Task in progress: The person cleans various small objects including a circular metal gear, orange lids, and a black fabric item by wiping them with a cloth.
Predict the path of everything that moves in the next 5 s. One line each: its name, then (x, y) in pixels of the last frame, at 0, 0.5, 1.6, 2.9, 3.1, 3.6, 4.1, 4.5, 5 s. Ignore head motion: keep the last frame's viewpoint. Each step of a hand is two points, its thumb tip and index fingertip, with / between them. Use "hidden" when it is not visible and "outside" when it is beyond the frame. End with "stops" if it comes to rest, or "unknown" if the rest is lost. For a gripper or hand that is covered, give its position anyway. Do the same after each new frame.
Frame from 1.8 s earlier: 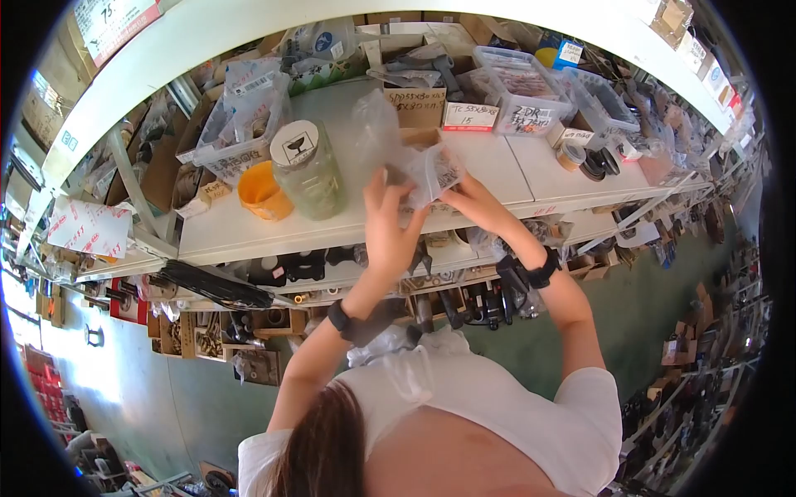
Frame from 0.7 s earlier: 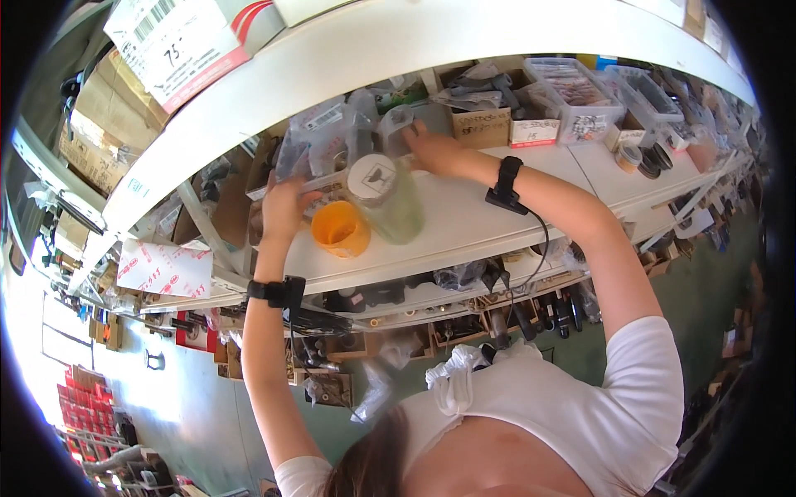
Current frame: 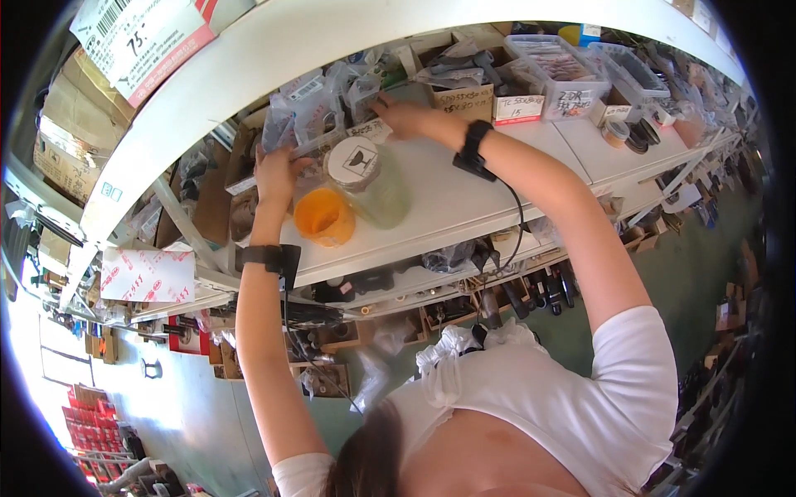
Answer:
brown cardboard box with handwriting: (461, 92) (459, 92) (450, 95) (410, 117) (430, 115) stops
left hand: (306, 160)/(294, 156) (303, 159)/(291, 152) (306, 160)/(296, 154) (291, 170)/(284, 144) (258, 236)/(254, 227) (317, 345)/(316, 341) (297, 385)/(293, 369) (335, 373)/(352, 347) (340, 364)/(340, 337)
right hand: (394, 140)/(374, 105) (451, 105)/(447, 82) (456, 109)/(461, 106) (451, 158)/(447, 127) (569, 190)/(556, 184) (656, 232)/(634, 259) (641, 261)/(637, 265) (674, 326)/(684, 309) (638, 253)/(626, 268)

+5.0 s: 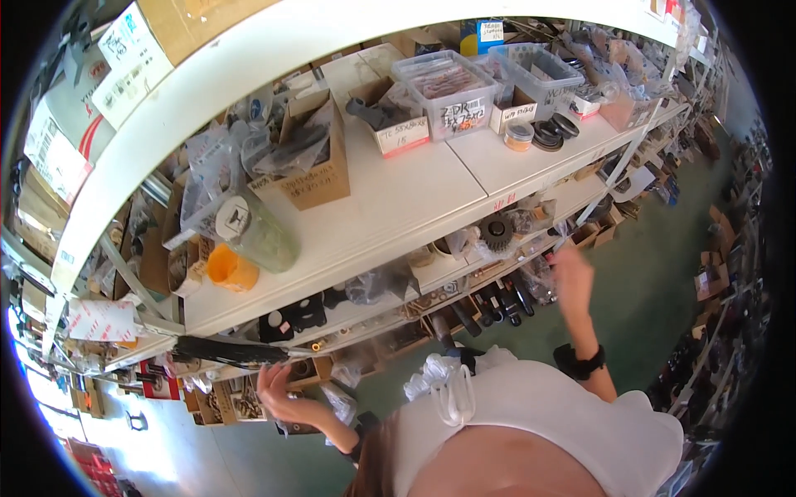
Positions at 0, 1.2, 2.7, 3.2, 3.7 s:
left hand: (264, 392)/(265, 369) (305, 366)/(294, 366) (248, 421)/(279, 425) outside/(195, 479) (392, 336)/(410, 331)
right hand: (564, 254)/(556, 272) (588, 323)/(551, 313) (666, 208)/(653, 237) (664, 265)/(599, 279) (607, 208)/(593, 207)

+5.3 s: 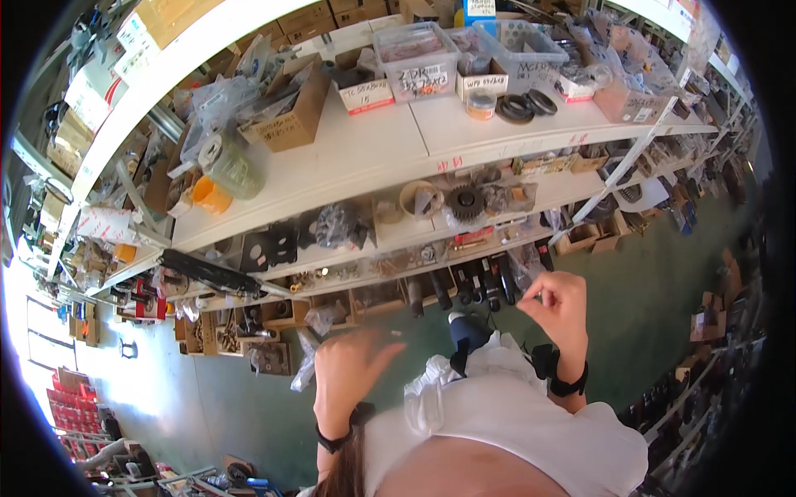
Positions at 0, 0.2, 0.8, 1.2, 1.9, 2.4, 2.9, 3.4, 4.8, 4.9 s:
small red and white carton: (363, 86) (363, 86) (363, 86) (363, 86) (363, 86) (363, 86) (363, 86) (363, 86) (333, 95) (335, 94)
left hand: (387, 349)/(381, 338) (365, 344)/(358, 345) (257, 460)/(279, 459) (253, 408)/(251, 387) (411, 330)/(375, 321) (242, 386)/(260, 374) (191, 350)/(232, 337) (316, 221)/(297, 207) (322, 114)/(320, 106) (321, 114)/(319, 106)
right hand: (511, 308)/(533, 300) (507, 284)/(522, 291) (651, 277)/(633, 305) (617, 217)/(614, 222) (473, 301)/(502, 279) (638, 187)/(581, 208) (681, 236)/(680, 209) (480, 211)/(474, 216) (351, 108)/(338, 106) (351, 108)/(338, 106)

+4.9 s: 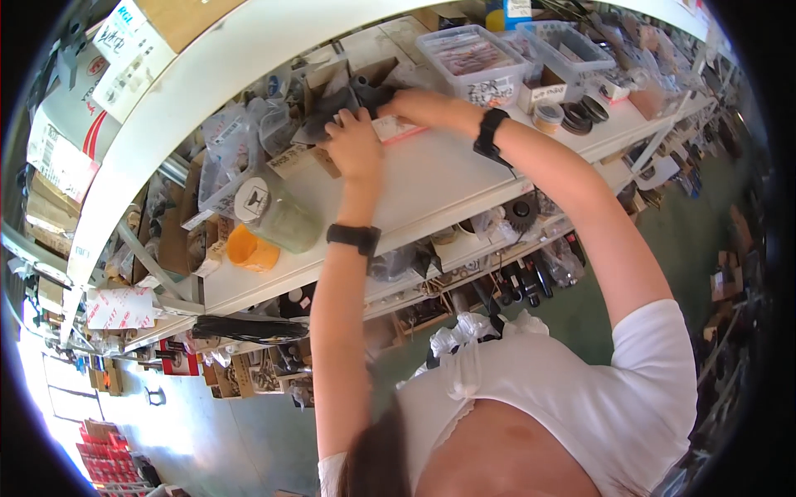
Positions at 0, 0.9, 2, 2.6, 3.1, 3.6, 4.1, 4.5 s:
brown cardboard box with handwriting: (326, 127) (335, 115) (347, 122) stops
clear bin of red packets marked ZDR: (474, 67) (450, 69) (453, 70) (449, 64) (467, 58) (464, 64) stops
small white carton marked WPD: (542, 87) (542, 87) (542, 87) (503, 89) (497, 82) (502, 66) (520, 71) (537, 75)
clear plastic bin marked MC63: (568, 56) (568, 56) (568, 56) (568, 56) (568, 56) (558, 58) (558, 53) (531, 102)
left hand: (364, 132)/(360, 122) (363, 120)/(360, 114) (361, 133)/(357, 116) (439, 97)/(441, 69) (469, 106)/(471, 73) (533, 103)/(528, 77) (561, 83)/(514, 52) (490, 128)/(475, 124)
right hand: (398, 122)/(382, 122) (431, 101)/(426, 89) (455, 90)/(446, 69) (508, 97)/(503, 91) (501, 98)/(488, 85) (582, 79)/(580, 61) (583, 111)/(579, 107) (591, 130)/(591, 116)

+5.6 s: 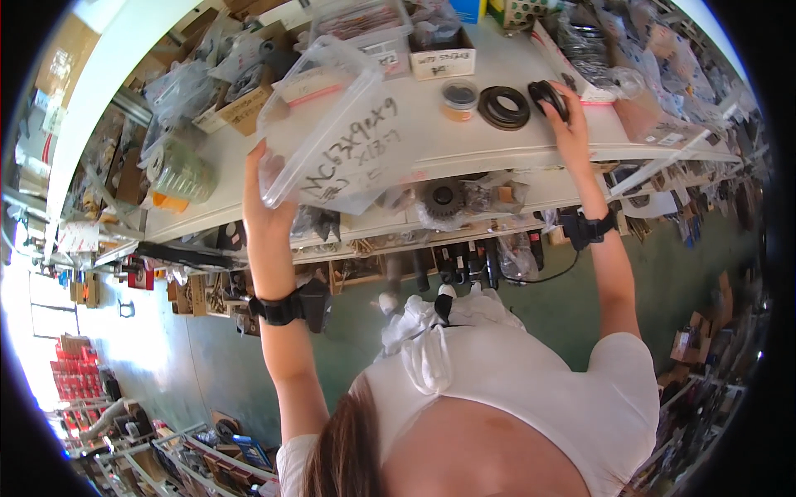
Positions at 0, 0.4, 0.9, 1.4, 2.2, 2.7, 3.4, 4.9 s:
clear plastic bin marked MC63: (333, 129) (334, 134) (345, 139) (367, 144) (470, 156) (546, 51) (500, 32) (509, 26)
black rubber seal rings: (549, 101) (498, 99) (501, 105) (533, 96) (471, 204) (550, 85) (514, 62) (515, 62)
wide black rubber seal rings: (502, 107) (502, 107) (496, 114) (514, 99) (468, 216) (556, 100) (517, 68) (520, 68)
small round jar with orange label: (459, 101) (459, 101) (459, 101) (459, 101) (459, 101) (459, 101) (459, 101) (420, 127)
left hand: (253, 153)/(262, 158) (259, 153)/(267, 162) (272, 149)/(277, 161) (300, 154)/(296, 163) (401, 155)/(390, 152) (477, 42)/(448, 23) (436, 70)/(437, 63) (267, 145)/(201, 142)
right hand: (544, 105)/(547, 85) (493, 120)/(487, 85) (498, 136)/(481, 104) (518, 103)/(520, 79) (485, 236)/(461, 200) (563, 93)/(565, 84) (507, 53)/(505, 42) (424, 150)/(435, 107)

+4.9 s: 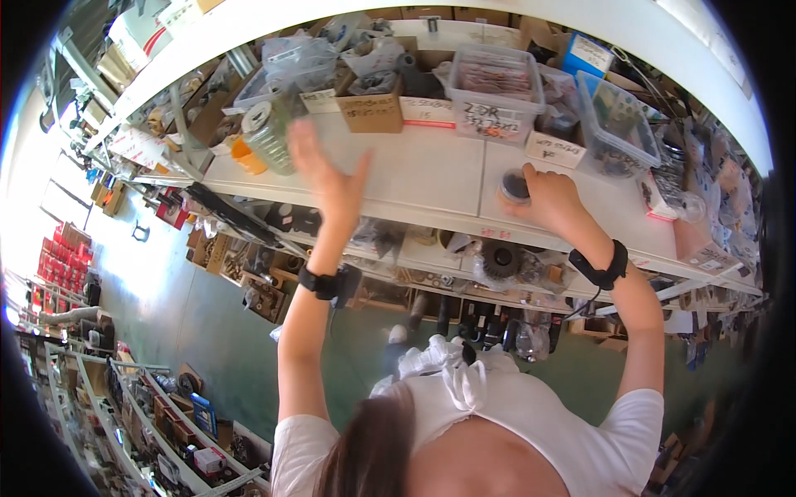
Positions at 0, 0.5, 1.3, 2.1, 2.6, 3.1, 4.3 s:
small round jar with orange label: (515, 189) (393, 165) (393, 167) (395, 167) (310, 145) (281, 142) hidden
green translucent jar with lid: (274, 137) (300, 119) (317, 99) (318, 106) stops
left hand: (371, 150)/(312, 118) (323, 140)/(281, 125) (348, 129)/(301, 92) (344, 145)/(312, 109) (273, 164)/(260, 153) (267, 178)/(257, 161) (362, 183)/(333, 159)
right hand: (509, 210)/(530, 174) (391, 186)/(403, 145) (387, 187)/(390, 146) (389, 184)/(394, 142) (303, 163)/(313, 128) (304, 179)/(300, 149) (525, 437)/(530, 434)

